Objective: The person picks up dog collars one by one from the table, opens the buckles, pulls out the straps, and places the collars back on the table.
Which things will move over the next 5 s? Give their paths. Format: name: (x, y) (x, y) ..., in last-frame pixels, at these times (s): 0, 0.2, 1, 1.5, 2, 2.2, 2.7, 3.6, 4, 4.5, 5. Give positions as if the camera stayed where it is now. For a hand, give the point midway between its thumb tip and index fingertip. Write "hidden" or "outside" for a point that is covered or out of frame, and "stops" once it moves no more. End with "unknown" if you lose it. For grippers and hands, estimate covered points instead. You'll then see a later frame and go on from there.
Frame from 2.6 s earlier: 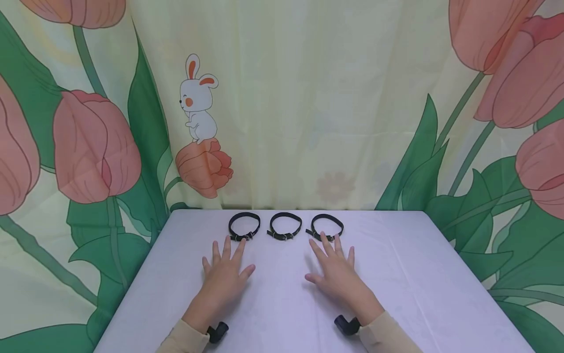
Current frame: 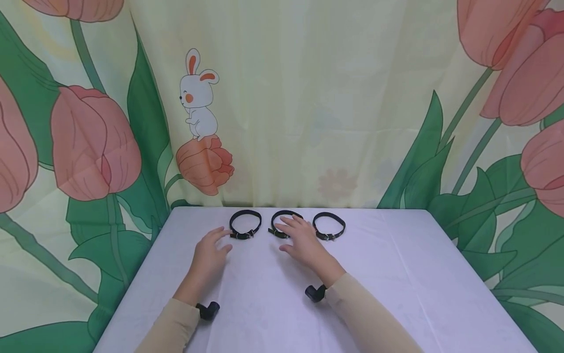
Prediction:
right hand: (280, 237) (276, 235) (264, 234) (259, 234) (257, 235) (256, 234) (254, 234) (252, 235) stops

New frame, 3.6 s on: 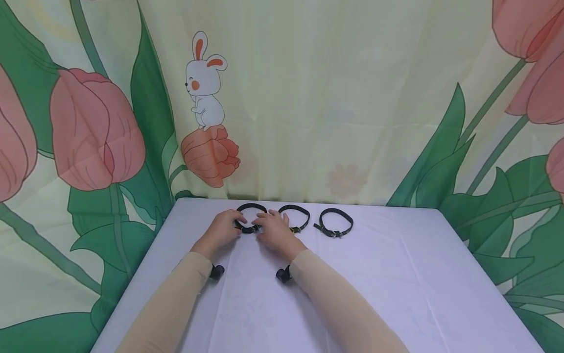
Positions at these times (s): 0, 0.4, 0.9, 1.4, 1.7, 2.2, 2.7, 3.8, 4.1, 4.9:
right hand: (257, 230) (256, 231) (255, 233) (256, 232) (256, 230) (257, 227) (258, 225) (260, 221) stops

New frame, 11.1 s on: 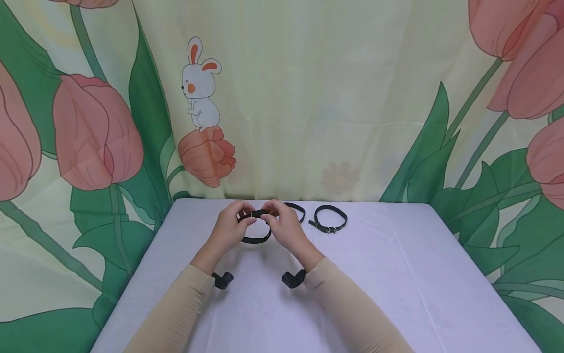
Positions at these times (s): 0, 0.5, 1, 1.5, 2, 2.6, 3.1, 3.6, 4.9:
left hand: (257, 216) (257, 215) (260, 214) (261, 215) (262, 216) (263, 217) (263, 219) (266, 221) (266, 223)

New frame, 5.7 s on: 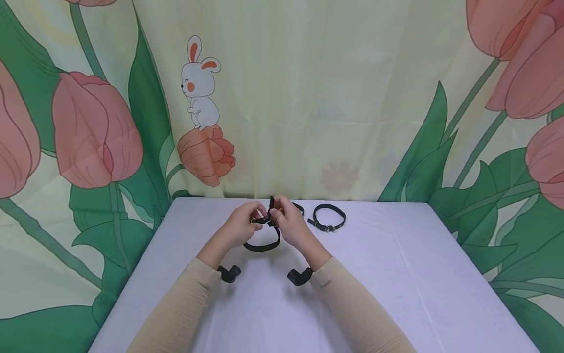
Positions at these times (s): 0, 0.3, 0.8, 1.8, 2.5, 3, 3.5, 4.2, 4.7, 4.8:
left hand: (266, 223) (266, 223) (266, 223) (268, 222) (269, 217) (267, 215) (267, 216) (263, 213) stops
right hand: (273, 208) (273, 207) (274, 207) (273, 207) (272, 207) (276, 214) (278, 216) (283, 217) (289, 216) (290, 215)

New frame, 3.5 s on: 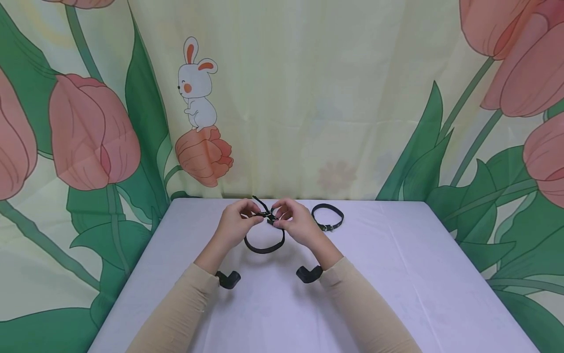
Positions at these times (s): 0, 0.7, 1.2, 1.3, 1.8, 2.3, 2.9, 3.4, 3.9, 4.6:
black dog collar with metal buckle: (264, 231) (267, 230) (269, 229) (270, 229) (270, 230) (272, 235) (275, 236) (278, 236) (278, 237) (280, 242)
left hand: (264, 216) (261, 213) (261, 212) (261, 212) (263, 214) (270, 218) (267, 218) (264, 217) (256, 216) (249, 219)
right hand: (275, 216) (280, 217) (286, 216) (288, 215) (280, 215) (278, 217) (284, 217) (290, 217) (299, 214) (315, 214)

